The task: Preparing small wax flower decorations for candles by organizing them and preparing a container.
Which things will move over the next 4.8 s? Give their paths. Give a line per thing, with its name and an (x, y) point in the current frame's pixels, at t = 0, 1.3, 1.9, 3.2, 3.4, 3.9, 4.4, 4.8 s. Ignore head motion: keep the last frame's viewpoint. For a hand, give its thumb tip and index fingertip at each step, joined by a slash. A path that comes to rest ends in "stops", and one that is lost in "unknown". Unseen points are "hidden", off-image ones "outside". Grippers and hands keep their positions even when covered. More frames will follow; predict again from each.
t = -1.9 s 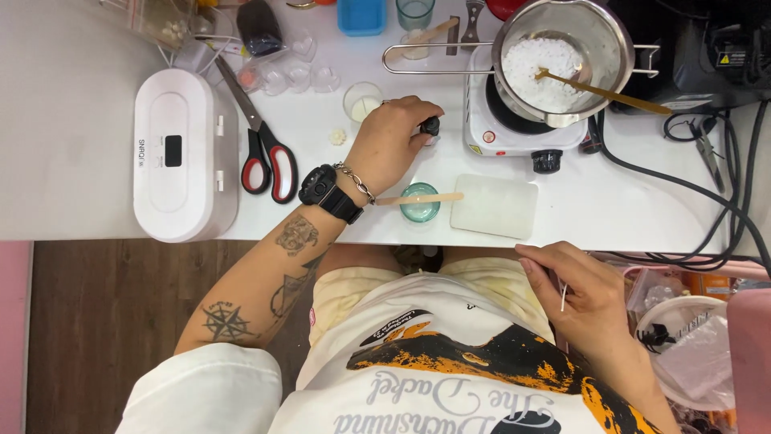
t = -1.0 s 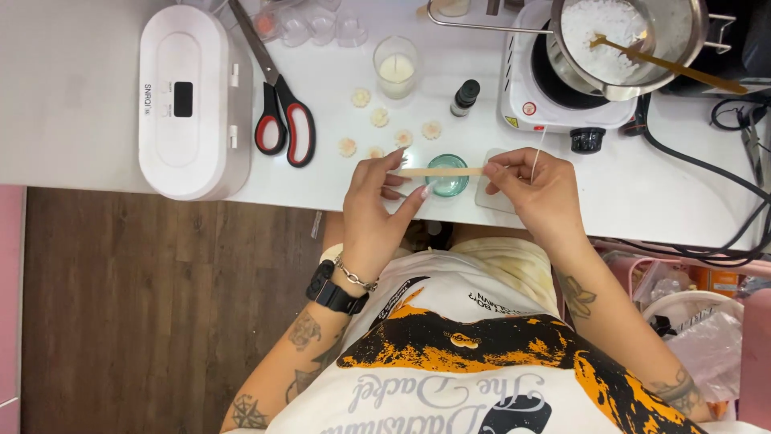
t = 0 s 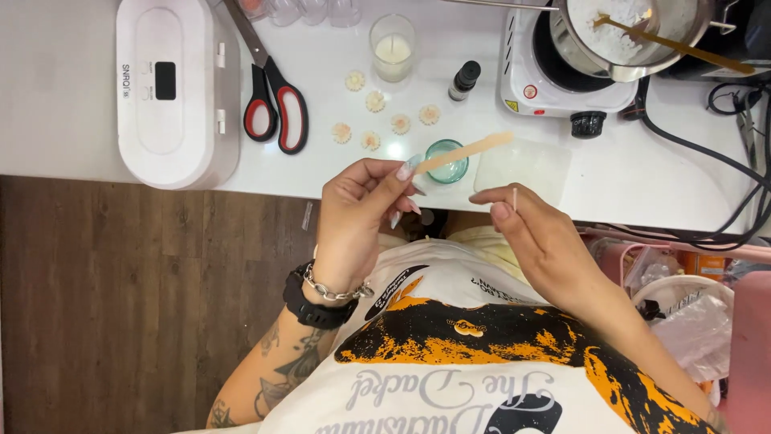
wooden wick-holder stick: (459, 153) (485, 192) (472, 179) (460, 135) (451, 140) (442, 147) (443, 159) (442, 158)
white candle wick: (514, 199) (479, 196) (471, 191) (455, 133) (445, 143) (436, 145) (463, 148) (442, 156)
left hand: (404, 171)/(408, 170) (416, 200)/(426, 206) (409, 191)/(420, 195) (409, 138)/(413, 149) (409, 142)/(409, 151) (408, 152)/(409, 158) (413, 157)/(413, 161) (412, 151)/(411, 156)
right hand: (496, 204)/(476, 199) (464, 192)/(445, 173) (460, 198)/(444, 175) (450, 158)/(455, 141) (442, 156)/(451, 146) (466, 174)/(474, 166) (450, 177)/(454, 150) (439, 171)/(447, 156)

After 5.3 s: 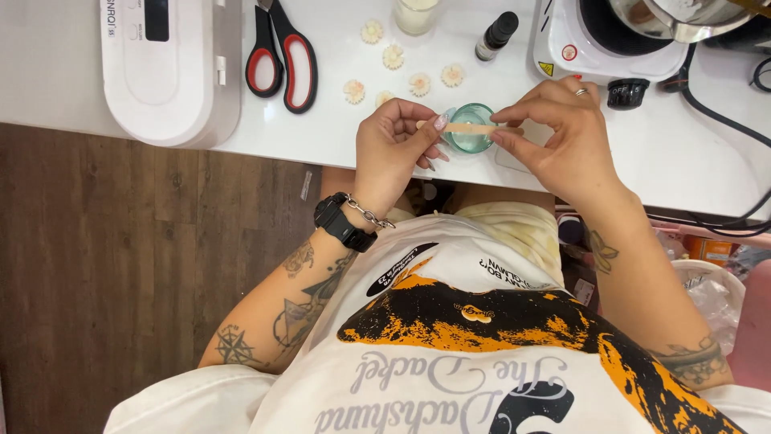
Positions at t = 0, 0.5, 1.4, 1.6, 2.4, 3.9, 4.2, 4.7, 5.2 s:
white candle wick: (467, 128) (466, 130) (498, 111) (499, 115) (494, 125) (492, 112) (490, 113) (488, 120) (505, 125)
left hand: (441, 119)/(435, 121) (440, 115)/(426, 110) (447, 121)/(433, 116) (447, 121)/(431, 115) (449, 138)/(432, 96) (463, 171)/(473, 127) (462, 171)/(471, 124) (459, 173)/(467, 128) (459, 172)/(464, 126)
right hand: (491, 143)/(497, 123) (476, 150)/(475, 129) (481, 132)/(490, 125) (482, 133)/(493, 129) (503, 142)/(507, 120) (485, 123)/(491, 116) (492, 133)/(497, 118) (485, 131)/(494, 124) (497, 132)/(497, 128)

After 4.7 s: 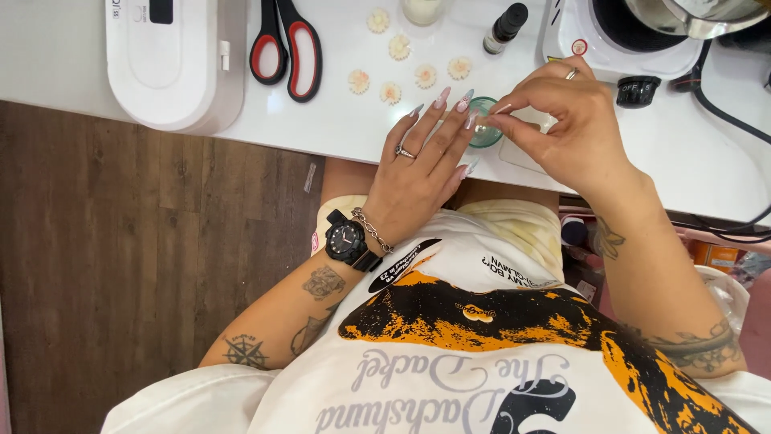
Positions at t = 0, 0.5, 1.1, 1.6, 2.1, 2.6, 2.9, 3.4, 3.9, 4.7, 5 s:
white candle wick: (493, 113) (510, 119) (507, 116) (513, 110) (514, 98) (509, 112) (509, 112) (509, 114) (497, 96) (502, 113) (501, 113)
left hand: (463, 167)/(472, 121) (462, 166)/(469, 119) (505, 178)/(485, 132) (514, 166)/(485, 134) (511, 165)/(485, 134) (504, 168)/(480, 136) (500, 169)/(479, 131) (499, 161)/(476, 137) (494, 155)/(479, 133) (464, 153)/(463, 127) (444, 120)/(424, 95)
right hand: (489, 125)/(500, 117) (502, 126)/(503, 121) (499, 124)/(508, 124) (503, 119)/(513, 119) (506, 114)/(516, 109) (502, 118)/(509, 118) (502, 122)/(505, 116) (501, 125)/(503, 118) (487, 114)/(495, 109) (503, 127)/(501, 98) (531, 122)/(524, 98)

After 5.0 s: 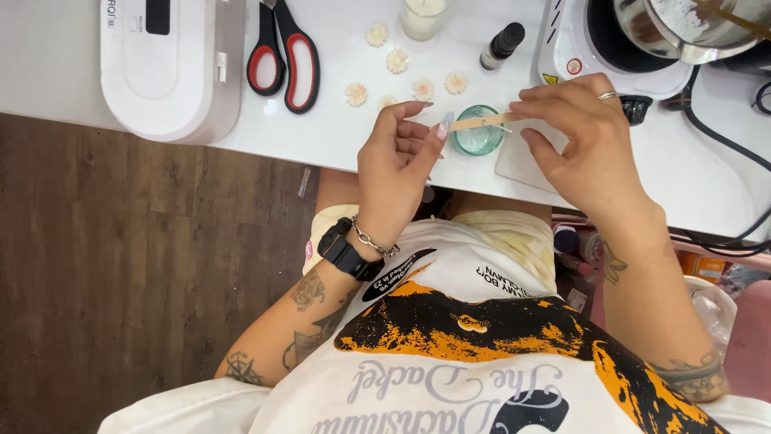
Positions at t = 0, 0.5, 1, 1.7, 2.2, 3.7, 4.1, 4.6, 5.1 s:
white candle wick: (496, 127) (490, 104) (481, 106) (499, 114) (499, 111) (481, 126) stops
left hand: (440, 132)/(421, 107) (440, 122)/(440, 115) (446, 121)/(441, 114) (444, 122)/(440, 115) (449, 121)/(441, 129) (449, 123)/(437, 135) stops
right hand: (525, 136)/(518, 113) (514, 139)/(504, 129) (511, 137)/(501, 126) (483, 129)/(489, 125) (482, 128)/(491, 126) (495, 134)/(498, 115) (551, 139)/(549, 130) (516, 190)/(516, 176) (552, 216)/(555, 205)

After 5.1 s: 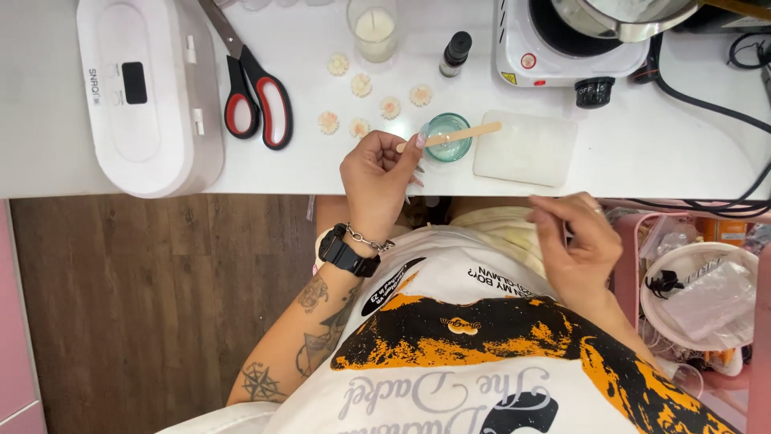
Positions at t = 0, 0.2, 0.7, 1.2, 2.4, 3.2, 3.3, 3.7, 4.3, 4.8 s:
right hand: (534, 211)/(534, 200) (615, 205)/(613, 194) (622, 184)/(615, 196) (612, 165)/(613, 196) (665, 150)/(650, 165) (461, 189)/(445, 157) (457, 180)/(446, 151) (456, 173)/(451, 158) (455, 175)/(447, 160) (448, 173)/(447, 161)

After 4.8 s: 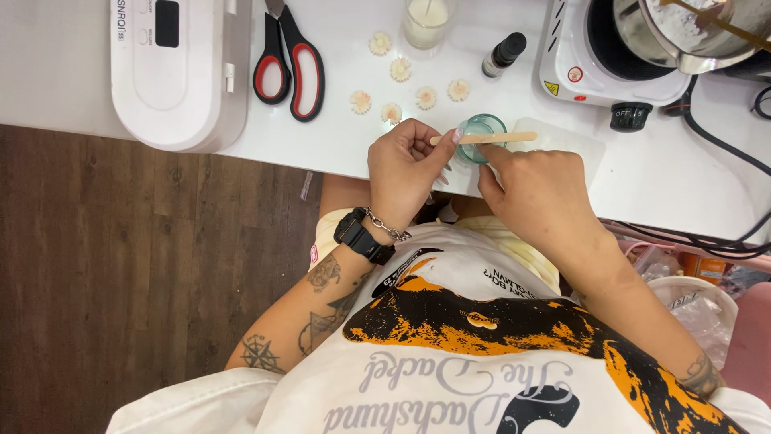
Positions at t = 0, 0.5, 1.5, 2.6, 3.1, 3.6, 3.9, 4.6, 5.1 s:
long gold spoon: (729, 28) (729, 28) (729, 28) (729, 28) (729, 28) (760, 22) outside outside (770, 44)
right hand: (485, 170)/(485, 158) (492, 178)/(488, 161) (681, 173)/(666, 201) (675, 172)/(663, 199) (753, 154)/(769, 148) outside outside outside outside

